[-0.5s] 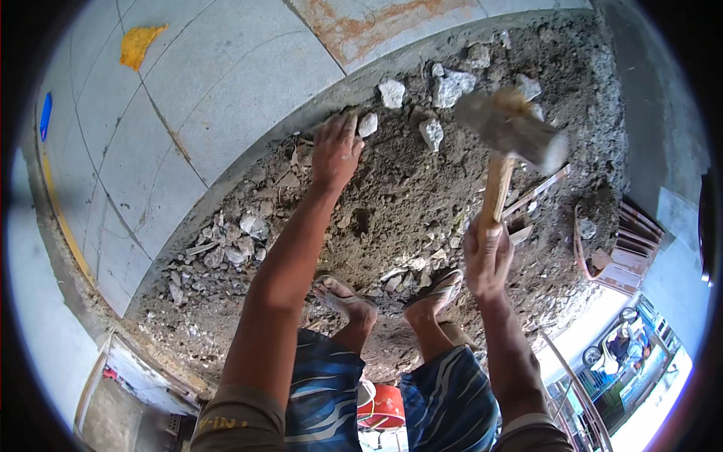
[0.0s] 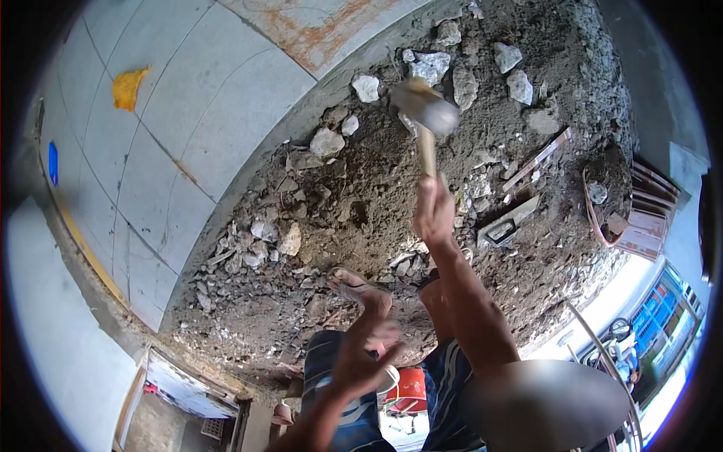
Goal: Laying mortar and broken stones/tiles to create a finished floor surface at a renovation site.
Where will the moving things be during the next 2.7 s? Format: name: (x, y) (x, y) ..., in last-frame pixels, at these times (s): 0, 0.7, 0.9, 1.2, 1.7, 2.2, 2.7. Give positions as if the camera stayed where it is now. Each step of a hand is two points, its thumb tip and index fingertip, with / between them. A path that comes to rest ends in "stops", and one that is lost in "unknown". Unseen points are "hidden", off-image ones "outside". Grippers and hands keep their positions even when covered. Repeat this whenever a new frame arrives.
wooden-handled sledgehammer: (426, 127) (454, 129) (486, 150) (527, 215) (552, 158) (639, 91) (583, 90)
small white stone: (408, 122) (428, 115) (422, 116) (422, 116) (422, 116) (422, 116) hidden
left hand: (402, 345)/(394, 323) (425, 306)/(414, 293) (414, 297)/(403, 287) (447, 165)/(452, 125) (480, 112)/(491, 71) (469, 74)/(469, 42) (433, 127)/(443, 103)
right hand: (427, 174)/(418, 183) (455, 163)/(446, 179) (485, 185)/(470, 198) (523, 243)/(511, 255) (547, 193)/(533, 200) (594, 95)/(575, 86) (566, 127)/(543, 130)

